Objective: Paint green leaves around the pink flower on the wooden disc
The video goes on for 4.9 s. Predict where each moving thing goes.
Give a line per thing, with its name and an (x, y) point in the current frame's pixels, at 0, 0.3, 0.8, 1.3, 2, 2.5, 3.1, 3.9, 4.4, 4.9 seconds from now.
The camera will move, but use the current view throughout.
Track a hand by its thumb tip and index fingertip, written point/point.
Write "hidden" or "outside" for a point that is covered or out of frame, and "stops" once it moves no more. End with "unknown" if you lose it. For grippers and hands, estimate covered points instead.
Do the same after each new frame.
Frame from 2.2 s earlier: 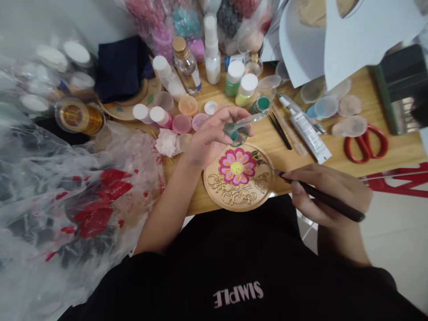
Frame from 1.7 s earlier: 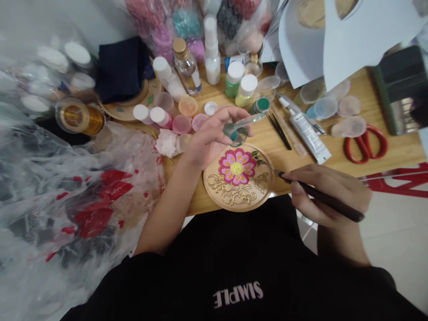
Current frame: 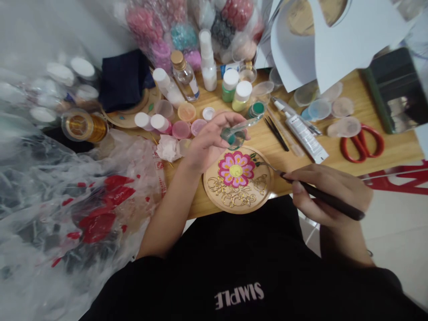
palette knife with dark wooden handle: (309, 189) (309, 189) (307, 190) (310, 189) (343, 185) (288, 163) (287, 161) (304, 163) (321, 184) (312, 185)
right hand: (291, 180)/(286, 184) (292, 180)/(288, 184) (289, 182)/(283, 185) (290, 180)/(286, 181) (314, 174)/(308, 164) (271, 160)/(267, 156) (273, 160)/(270, 153) (293, 161)/(291, 152) (309, 182)/(305, 177) (299, 180)/(295, 176)

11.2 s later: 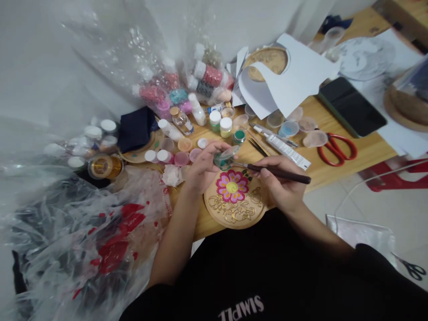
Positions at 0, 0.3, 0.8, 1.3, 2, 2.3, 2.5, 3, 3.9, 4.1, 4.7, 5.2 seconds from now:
palette knife with dark wooden handle: (267, 170) (268, 169) (268, 171) (265, 169) (301, 186) (298, 190) (296, 190) (296, 191) (296, 191) (296, 190) (300, 192) (284, 175)
right hand: (259, 170)/(255, 166) (259, 168)/(256, 163) (260, 170)/(258, 166) (259, 168)/(257, 164) (296, 183)/(293, 179) (289, 187)/(287, 184) (287, 186)/(284, 183) (287, 186)/(283, 183) (285, 187)/(280, 186) (286, 186)/(282, 185) (289, 188)/(286, 187) (274, 175)/(271, 169)

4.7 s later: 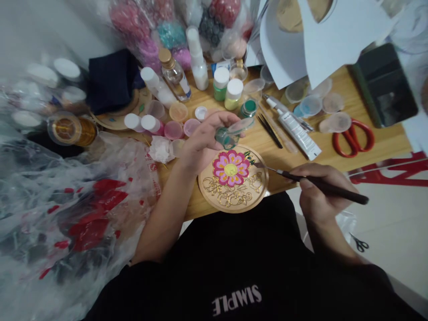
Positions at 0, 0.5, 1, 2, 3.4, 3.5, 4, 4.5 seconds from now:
palette knife with dark wooden handle: (310, 182) (304, 162) (283, 155) (321, 173) (307, 188) (306, 188) (308, 190) (333, 168)
right hand: (298, 177)/(295, 176) (289, 161)/(288, 152) (271, 154)/(269, 148) (316, 170)/(313, 166) (294, 184)/(291, 179) (294, 184)/(290, 179) (295, 185)/(290, 181) (323, 162)/(321, 161)

